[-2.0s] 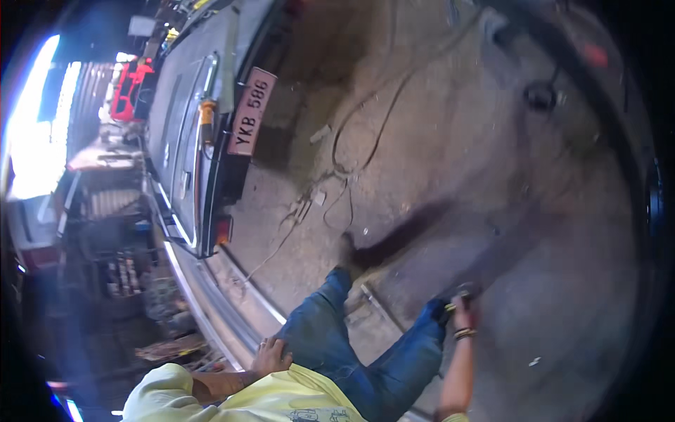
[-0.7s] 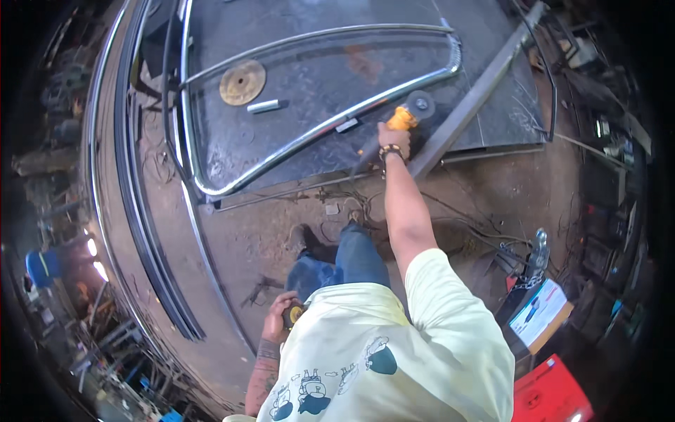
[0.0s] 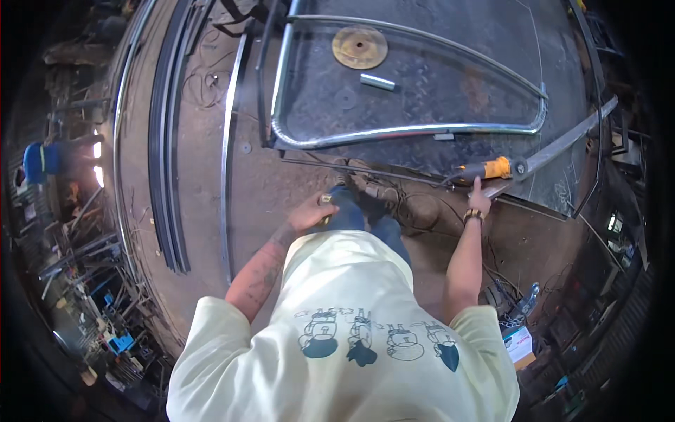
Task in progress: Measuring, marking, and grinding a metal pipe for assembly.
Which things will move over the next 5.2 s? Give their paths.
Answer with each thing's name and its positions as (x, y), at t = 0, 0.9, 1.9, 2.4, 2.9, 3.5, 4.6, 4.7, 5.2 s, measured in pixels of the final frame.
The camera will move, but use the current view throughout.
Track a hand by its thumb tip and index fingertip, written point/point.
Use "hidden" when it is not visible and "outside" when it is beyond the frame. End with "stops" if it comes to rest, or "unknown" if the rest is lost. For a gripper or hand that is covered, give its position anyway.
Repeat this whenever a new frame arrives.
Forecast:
yellow and black tape measure: (325, 200) hidden (296, 205) (295, 189) (324, 202) (470, 317) (505, 104) (490, 92) (467, 83)
white chalk piece: hidden hidden hidden hidden hidden hidden (572, 257) (574, 244) (576, 145)
left hand: (336, 207)/(333, 207) (302, 188)/(311, 185) (300, 191)/(305, 195) (301, 174)/(307, 181) (330, 195)/(334, 197) (481, 322)/(487, 309) (512, 99)/(494, 99) (499, 87)/(481, 91) (469, 76)/(461, 78)
right hand: (475, 178)/(481, 194) (409, 210)/(412, 211) (410, 213)/(417, 216) (399, 218)/(398, 217) (421, 250)/(418, 247) (481, 314)/(478, 311) (570, 256)/(570, 253) (574, 246)/(574, 243) (578, 147)/(577, 145)

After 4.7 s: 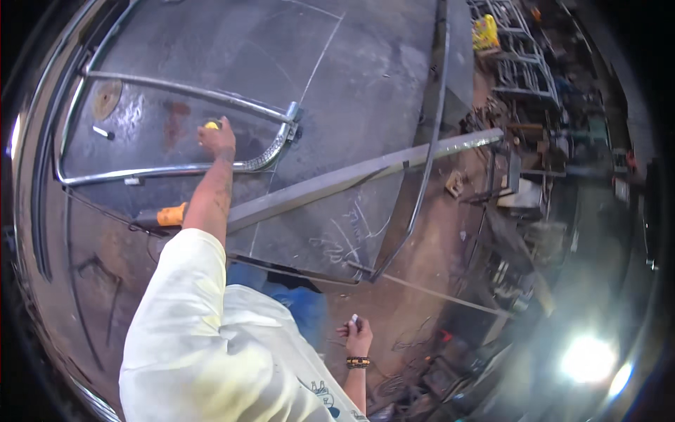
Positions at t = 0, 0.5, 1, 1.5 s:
yellow and black tape measure: (213, 127) (188, 120) (180, 124) (181, 123)
white chalk piece: (354, 319) (368, 184) (342, 95) (341, 96)
left hand: (227, 118)/(201, 127) (196, 111)/(177, 116) (189, 113)/(169, 120) (187, 116)/(168, 120)
right hand: (354, 322)/(355, 317) (370, 186)/(371, 183) (338, 95)/(339, 92) (338, 96)/(338, 93)

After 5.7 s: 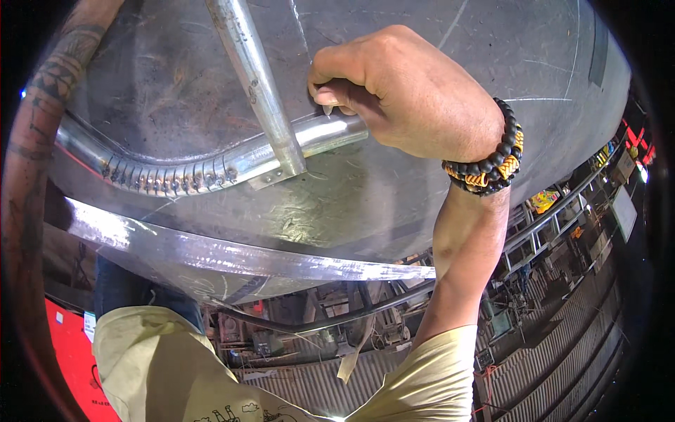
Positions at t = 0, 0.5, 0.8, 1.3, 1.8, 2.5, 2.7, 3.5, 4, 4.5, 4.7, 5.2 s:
yellow and black tape measure: hidden hidden hidden (76, 337) (80, 320) hidden hidden hidden hidden hidden hidden hidden
white chalk piece: (328, 109) (415, 307) (244, 380) (232, 313) (50, 312) hidden hidden hidden hidden hidden hidden hidden
right hand: (332, 94)/(328, 85) (437, 314)/(429, 309) (251, 377)/(253, 374) (234, 316)/(231, 310) (51, 320)/(48, 305) unknown

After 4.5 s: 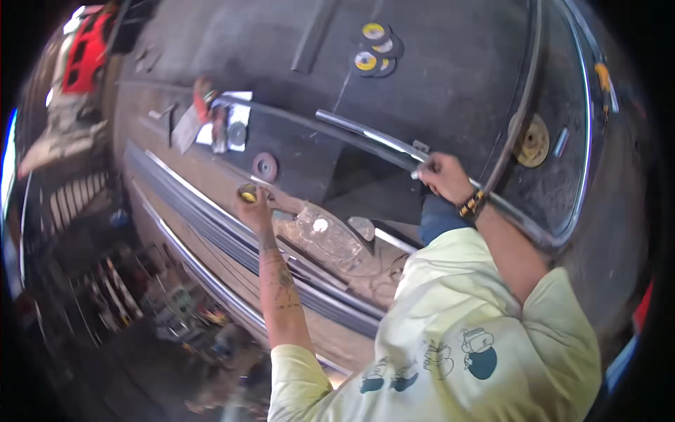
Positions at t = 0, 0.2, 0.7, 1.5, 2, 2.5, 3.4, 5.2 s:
yellow and black tape measure: (248, 194) (233, 144) (235, 136) stops
white chalk piece: (416, 174) (369, 126) (340, 110) (337, 109) (334, 106) (334, 105) hidden (340, 88)
left hand: (262, 185)/(246, 187) (240, 148)/(223, 151) (236, 143)/(218, 148) (233, 138)/(216, 143) stops
right hand: (422, 171)/(423, 171) (373, 126)/(374, 127) (345, 107)/(346, 109) (340, 104)/(342, 107) (337, 100)/(341, 105) (334, 98)/(338, 102) (336, 103)/(339, 107) (346, 84)/(345, 87)

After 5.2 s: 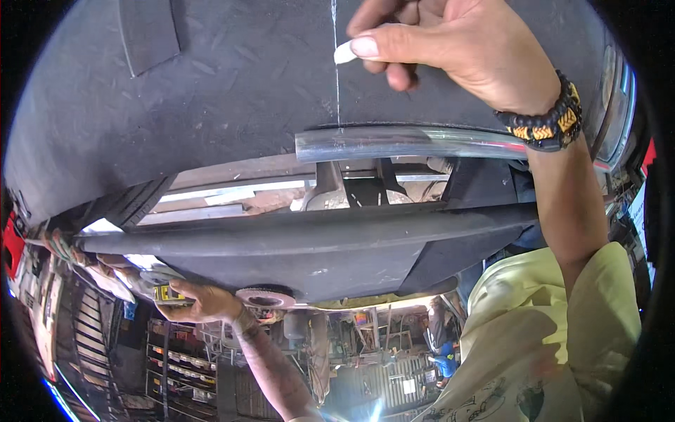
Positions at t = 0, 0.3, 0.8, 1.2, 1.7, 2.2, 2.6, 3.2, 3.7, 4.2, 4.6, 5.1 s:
yellow and black tape measure: (170, 294) (175, 281) (166, 263) (203, 340) stops
white chalk piece: (345, 53) (462, 90) (584, 229) hidden hidden hidden hidden hidden hidden hidden hidden hidden
left hand: (170, 282)/(157, 298) (176, 268)/(165, 282) (173, 245)/(148, 265) (326, 306)/(303, 299) (435, 289)/(427, 284) (566, 252)/(552, 245) (590, 204)/(578, 179) (553, 138)/(541, 147) (603, 278)/(590, 273) (586, 269)/(576, 259) (591, 196)/(590, 190) (597, 178)/(600, 174)
right hand: (364, 29)/(359, 41) (480, 102)/(453, 89) (590, 235)/(588, 226) (643, 184)/(639, 179) (614, 97)/(616, 97) (626, 103)/(625, 100) unknown

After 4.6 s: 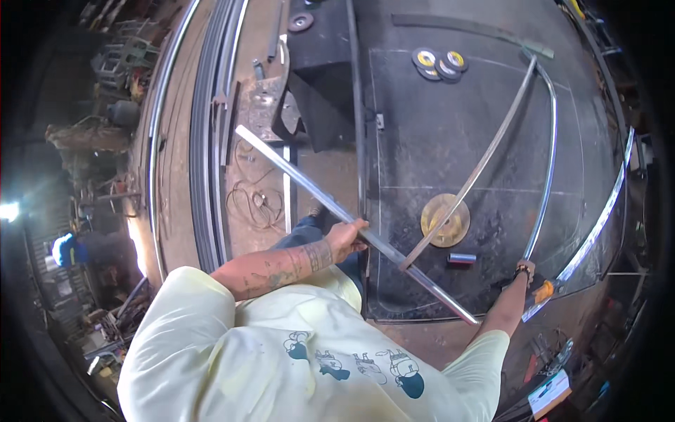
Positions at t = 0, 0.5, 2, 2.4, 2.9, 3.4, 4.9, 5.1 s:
yellow and black tape measure: outside outside outside outside outside (344, 1) (157, 232) (163, 216)
bent steel pipe frame: (550, 174) (553, 191) (539, 218) stops
left hand: (369, 223)/(369, 230) (378, 247)/(381, 256) (245, 88)/(254, 93) (239, 165)/(241, 169) (274, 78)/(276, 74) (350, 10)/outside (192, 241)/(207, 222) (192, 220)/(201, 217)
right hand: (524, 272)/(527, 274) (522, 274)/(525, 277) (396, 356)/(398, 355) (450, 238)/(454, 237) (367, 229)/(365, 234) (291, 326)/(286, 330) (211, 233)/(219, 233) (220, 221)/(228, 221)

